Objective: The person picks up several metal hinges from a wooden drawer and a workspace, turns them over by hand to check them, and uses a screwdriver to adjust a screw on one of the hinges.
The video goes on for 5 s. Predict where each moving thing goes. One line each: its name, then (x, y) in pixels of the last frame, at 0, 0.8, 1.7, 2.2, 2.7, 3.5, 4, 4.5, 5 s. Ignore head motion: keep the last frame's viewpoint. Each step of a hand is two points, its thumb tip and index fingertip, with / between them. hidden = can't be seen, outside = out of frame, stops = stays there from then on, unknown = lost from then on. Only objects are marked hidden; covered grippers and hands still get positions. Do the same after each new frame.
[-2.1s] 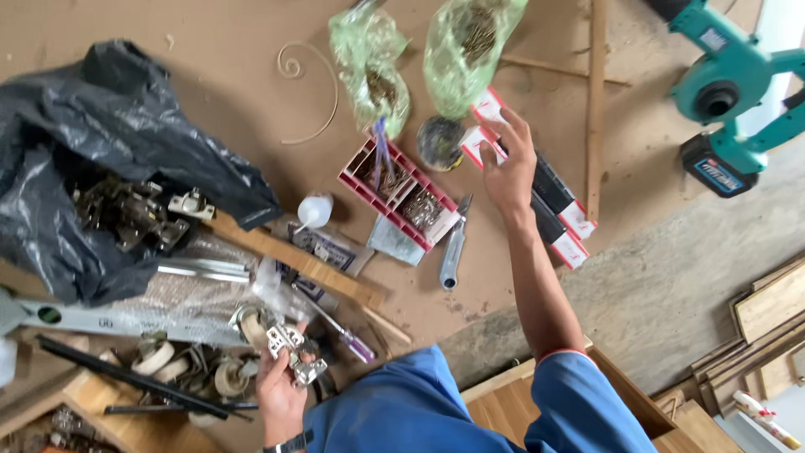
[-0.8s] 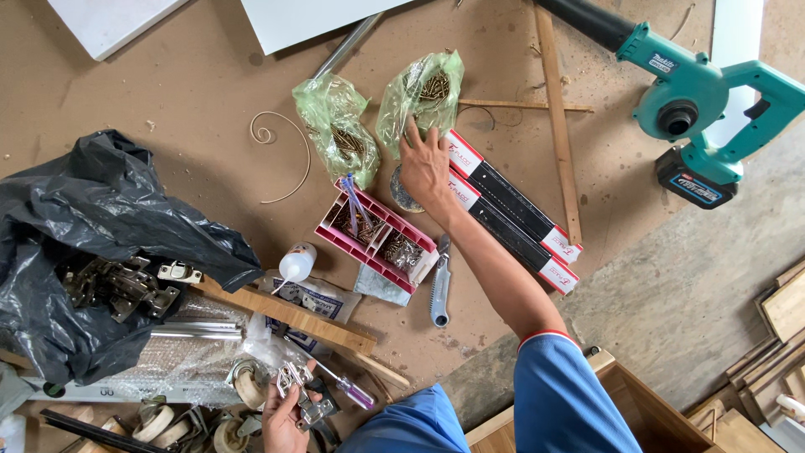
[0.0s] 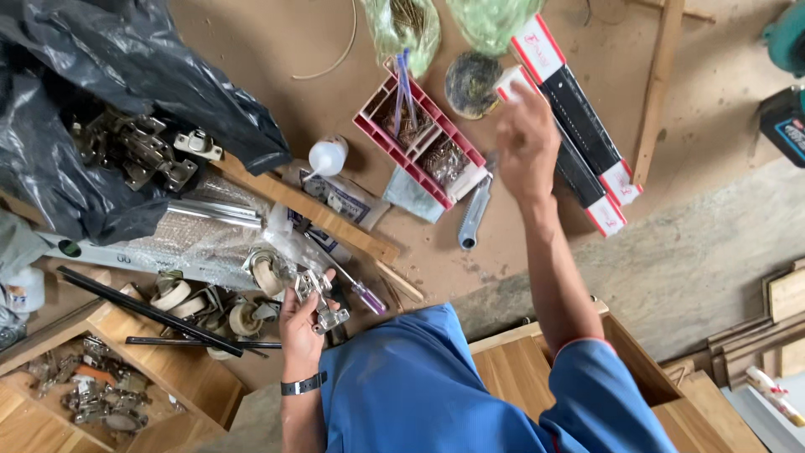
metal cabinet hinge: (320, 299) (313, 303) (315, 299) (363, 241) (324, 9) (314, 3) stops
small clear packet of screws: (444, 161) (461, 185) (483, 141) hidden hidden hidden hidden hidden hidden
left hand: (315, 294)/(308, 277) (311, 297)/(304, 286) (313, 292)/(306, 281) (368, 230)/(356, 213) outside outside outside outside outside
right hand: (508, 116)/(502, 124) (455, 170)/(457, 166) (475, 159)/(482, 160) (523, 178)/(522, 185) (522, 180)/(525, 175) stops

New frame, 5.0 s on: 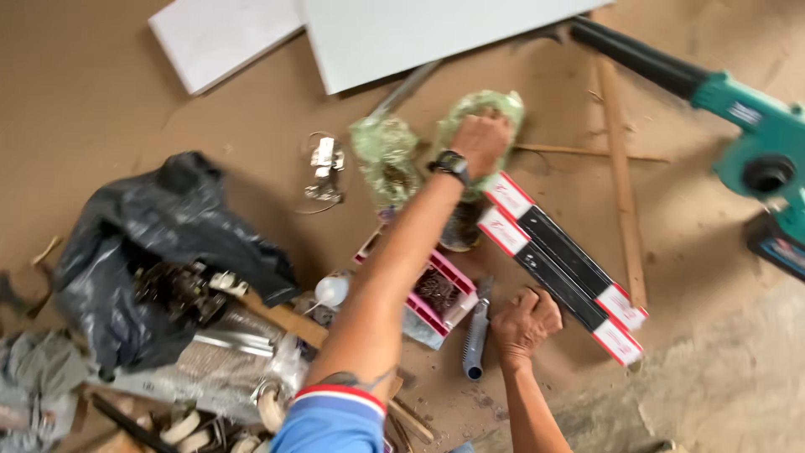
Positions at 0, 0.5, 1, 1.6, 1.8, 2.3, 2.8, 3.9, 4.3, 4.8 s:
metal cabinet hinge: (324, 170) (324, 170) (329, 155) (235, 289) (156, 421) outside outside outside outside outside
purple-handled screwdriver: (354, 414) (354, 414) (354, 414) (354, 414) (354, 414) (354, 414) (354, 414) outside outside outside
left hand: (491, 149)/(504, 138) (416, 116)/(428, 120) (346, 177)/(337, 184) (205, 297)/(221, 310) (117, 427)/(138, 424) outside outside outside outside outside
right hand: (515, 301)/(521, 296) (518, 299)/(523, 294) (516, 297)/(520, 293) (516, 317)/(523, 312) (544, 384)/(542, 374) outside outside outside outside outside

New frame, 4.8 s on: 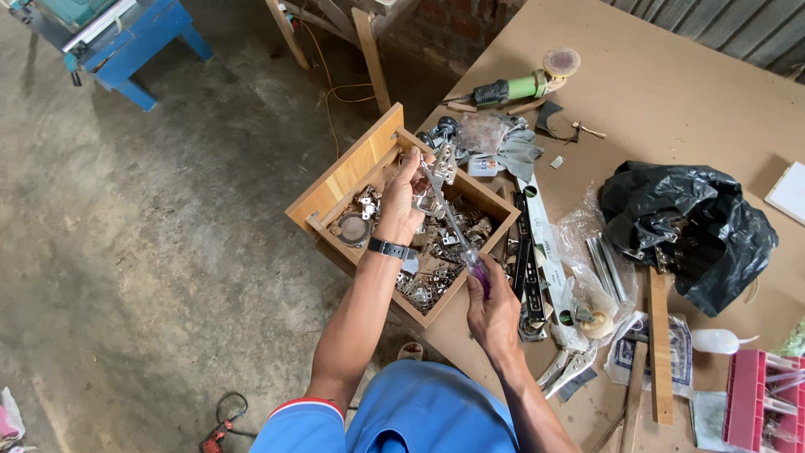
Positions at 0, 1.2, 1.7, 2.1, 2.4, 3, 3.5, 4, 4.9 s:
metal cabinet hinge: (438, 179) (444, 163) (462, 176) (440, 170) (436, 165) (425, 164) (433, 175) (441, 180) (449, 193)
purple-handled screwdriver: (458, 233) (472, 233) (508, 231) (480, 231) (471, 229) (468, 226) (487, 219) (510, 202) (511, 135)
left hand: (411, 149)/(424, 159) (440, 159)/(435, 137) (443, 144)/(464, 124) (424, 133)/(457, 136) (427, 134)/(455, 130) (435, 137)/(456, 134) (448, 134)/(458, 151) (462, 141)/(468, 156) (463, 154)/(472, 162)
right hand: (470, 279)/(476, 260) (486, 281)/(478, 259) (527, 288)/(521, 268) (495, 279)/(490, 261) (483, 279)/(483, 261) (476, 275)/(482, 255) (504, 272)/(515, 252) (529, 239)/(530, 217) (517, 122)/(560, 107)

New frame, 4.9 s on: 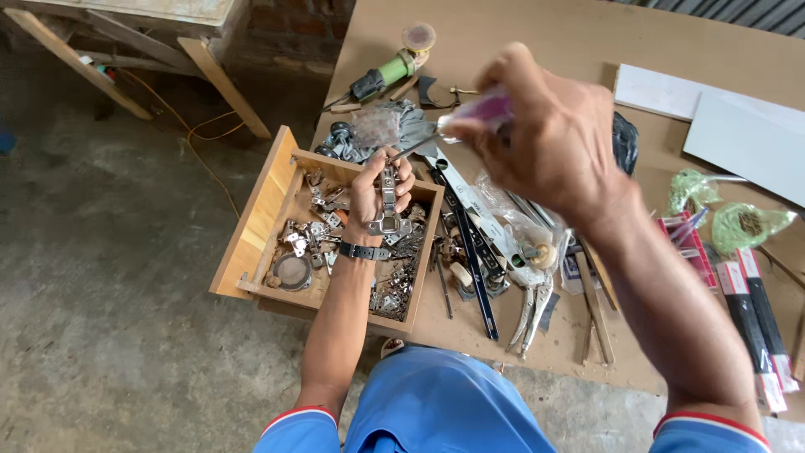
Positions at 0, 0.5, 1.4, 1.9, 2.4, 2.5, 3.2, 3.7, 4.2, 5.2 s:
metal cabinet hinge: (386, 200) (434, 206) (435, 221) (444, 221) (455, 221) (456, 221) (474, 223) (484, 229) (490, 235) (485, 230)
purple-handled screwdriver: (447, 130) (487, 108) (480, 125) (511, 132) (549, 135) (555, 132) (584, 162) (605, 184) (614, 234) (552, 301)
left hand: (384, 157)/(395, 162) (434, 164)/(446, 174) (423, 175)/(441, 186) (437, 172)/(450, 184) (457, 172)/(469, 185) (459, 172)/(471, 184) (471, 179)/(481, 181) (472, 181)/(493, 189) (481, 200)/(500, 202) (473, 193)/(500, 209)
right hand: (449, 117)/(487, 90) (454, 78)/(528, 43) (484, 56)/(512, 54) (529, 91)/(550, 102) (585, 112)/(583, 81) (575, 104)/(593, 84) (594, 157)/(627, 105) (626, 180)/(643, 166) (644, 239)/(671, 236) (587, 339)/(572, 335)

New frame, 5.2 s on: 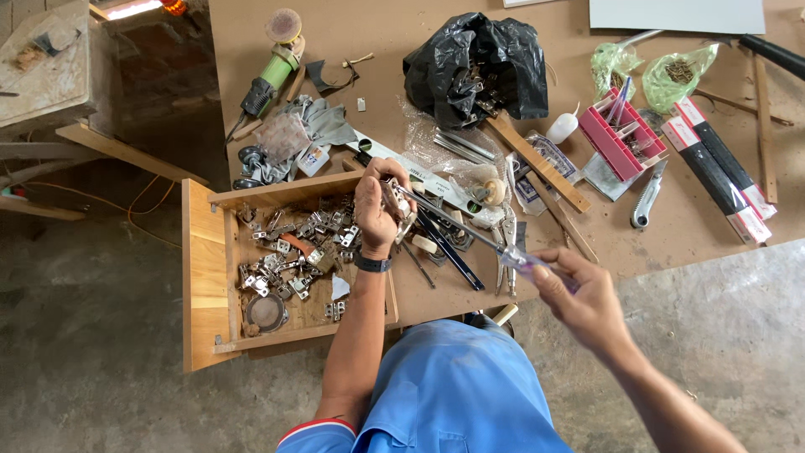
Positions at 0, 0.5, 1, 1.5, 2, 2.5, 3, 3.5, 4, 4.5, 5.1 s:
metal cabinet hinge: (399, 206) (404, 207) (407, 212) (403, 211) (373, 198) (380, 171) (389, 148) (381, 144) (372, 141) (340, 146) (336, 163)
purple-handled screwdriver: (493, 245) (490, 246) (510, 232) (520, 208) (485, 212) (475, 225) (469, 208) (452, 206) (455, 202) (459, 156) (471, 158)
left hand: (369, 176)/(406, 179) (378, 173)/(415, 172) (394, 175)/(414, 179) (391, 177)/(407, 181) (366, 172)/(382, 180) (377, 151)/(392, 163) (392, 128)/(405, 143) (372, 121)/(387, 132) (374, 118)/(392, 133) (325, 106)/(359, 115) (319, 125)/(340, 126)
right hand: (534, 270)/(524, 269) (519, 278)/(521, 260) (545, 264)/(547, 244) (575, 234)/(598, 210) (535, 242)/(547, 215) (507, 266)/(511, 240) (492, 251)/(499, 238) (467, 243)/(473, 248) (479, 240)/(484, 213) (542, 153)/(528, 168) (530, 167)/(549, 148)

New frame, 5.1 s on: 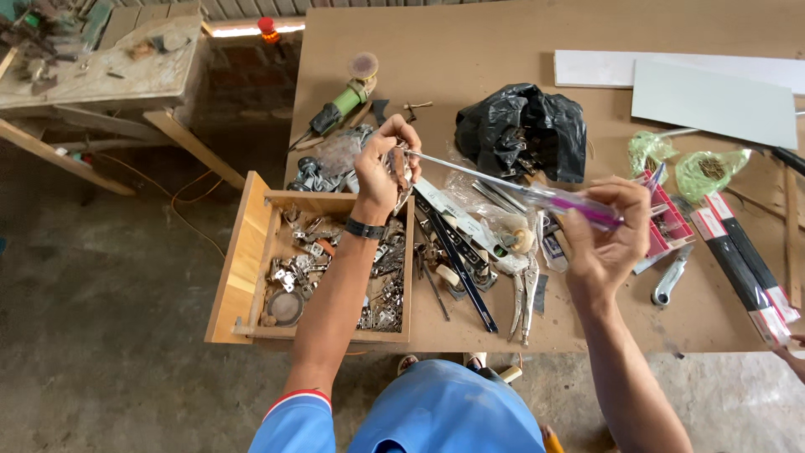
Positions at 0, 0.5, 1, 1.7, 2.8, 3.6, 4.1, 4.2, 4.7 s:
metal cabinet hinge: (399, 174) (359, 183) (353, 198) (387, 205) (395, 209) (366, 204) (342, 198) (339, 198) (333, 200)
purple-handled screwdriver: (518, 187) (448, 210) (432, 208) (442, 149) (437, 149) (429, 234) (421, 243) (419, 242) (416, 238)
left hand: (393, 139)/(410, 144) (339, 150)/(357, 151) (326, 162)/(348, 158) (357, 167)/(378, 176) (365, 169)/(387, 178) (343, 173)/(347, 180) (327, 173)/(331, 179) stops
right hand: (570, 202)/(588, 190) (484, 239)/(484, 215) (473, 239)/(464, 230) (430, 212)/(424, 198) (429, 216)/(424, 202) (471, 266)/(456, 246) (464, 275)/(451, 250) (462, 274)/(448, 249) (458, 271)/(452, 240)

